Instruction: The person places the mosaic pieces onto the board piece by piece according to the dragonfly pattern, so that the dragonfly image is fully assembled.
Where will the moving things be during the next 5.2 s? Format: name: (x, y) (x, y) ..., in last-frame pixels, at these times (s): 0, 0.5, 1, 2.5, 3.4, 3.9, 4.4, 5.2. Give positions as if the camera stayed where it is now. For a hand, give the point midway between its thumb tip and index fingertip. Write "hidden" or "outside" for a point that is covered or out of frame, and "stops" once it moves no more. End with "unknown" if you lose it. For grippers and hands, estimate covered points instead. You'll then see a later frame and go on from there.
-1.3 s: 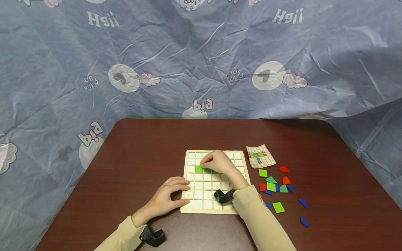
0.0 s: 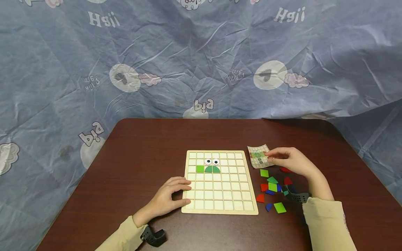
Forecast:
red quarter-circle tile: (285, 170) (285, 170) (285, 169) (280, 162) (229, 155) (201, 161) (193, 167) (192, 170)
right hand: (271, 158) (287, 162) (291, 167) (281, 162) (234, 155) (207, 160) (199, 164) (197, 168)

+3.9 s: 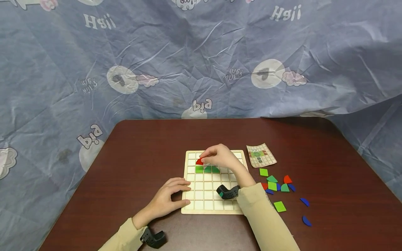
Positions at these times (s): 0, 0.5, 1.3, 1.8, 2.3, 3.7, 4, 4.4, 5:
red quarter-circle tile: (200, 162) (192, 167) stops
right hand: (206, 160) (198, 164) (197, 168) (197, 165) (210, 161) (266, 164) (267, 168) (267, 171) (264, 171)

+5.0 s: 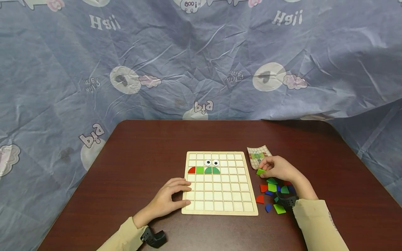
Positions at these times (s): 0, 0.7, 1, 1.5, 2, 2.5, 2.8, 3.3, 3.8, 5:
light green square tile: (261, 172) (240, 167) (233, 168) (226, 171) stops
right hand: (264, 173) (246, 164) (238, 165) (232, 168) (230, 168) (230, 169) (234, 165) (253, 158) (279, 168) (291, 177)

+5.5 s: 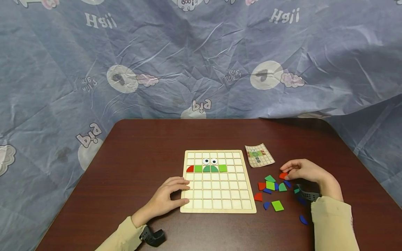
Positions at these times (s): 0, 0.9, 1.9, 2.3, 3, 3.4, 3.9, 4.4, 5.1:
red quarter-circle tile: (283, 176) (260, 162) (230, 162) (229, 164) (230, 168) stops
right hand: (288, 174) (266, 164) (234, 162) (233, 163) (236, 167) (234, 169) (247, 164) (269, 172) (275, 177)

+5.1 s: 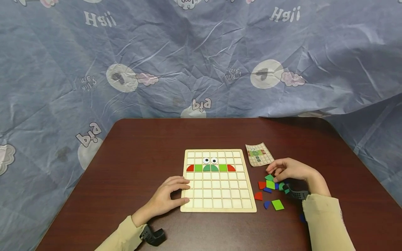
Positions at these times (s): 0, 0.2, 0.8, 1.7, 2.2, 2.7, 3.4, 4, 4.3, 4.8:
dark green quarter-circle tile: (269, 178) (270, 178) (270, 178) (226, 163) (210, 169) (207, 174) stops
right hand: (276, 176) (275, 177) (275, 178) (232, 162) (216, 167) (212, 172) (212, 173) (242, 162) (258, 167) (275, 179)

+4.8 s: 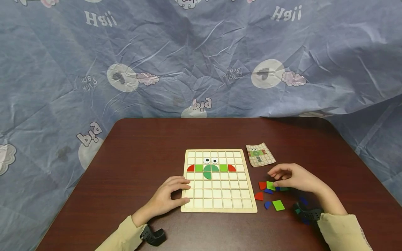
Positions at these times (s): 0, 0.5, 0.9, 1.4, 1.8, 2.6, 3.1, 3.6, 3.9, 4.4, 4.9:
dark green quarter-circle tile: (283, 189) (283, 187) (283, 186) (281, 183) (281, 181) (278, 174) (277, 171) (264, 161) (252, 161) (230, 164) (217, 173)
narrow blue curved tile: (288, 183) (288, 183) (288, 183) (287, 180) (287, 180) (284, 174) hidden hidden hidden (281, 174) (281, 174)
right hand: (276, 180) (288, 184) (287, 185) (286, 183) (284, 181) (281, 175) (280, 173) (270, 160) (258, 161) (234, 161) (223, 171)

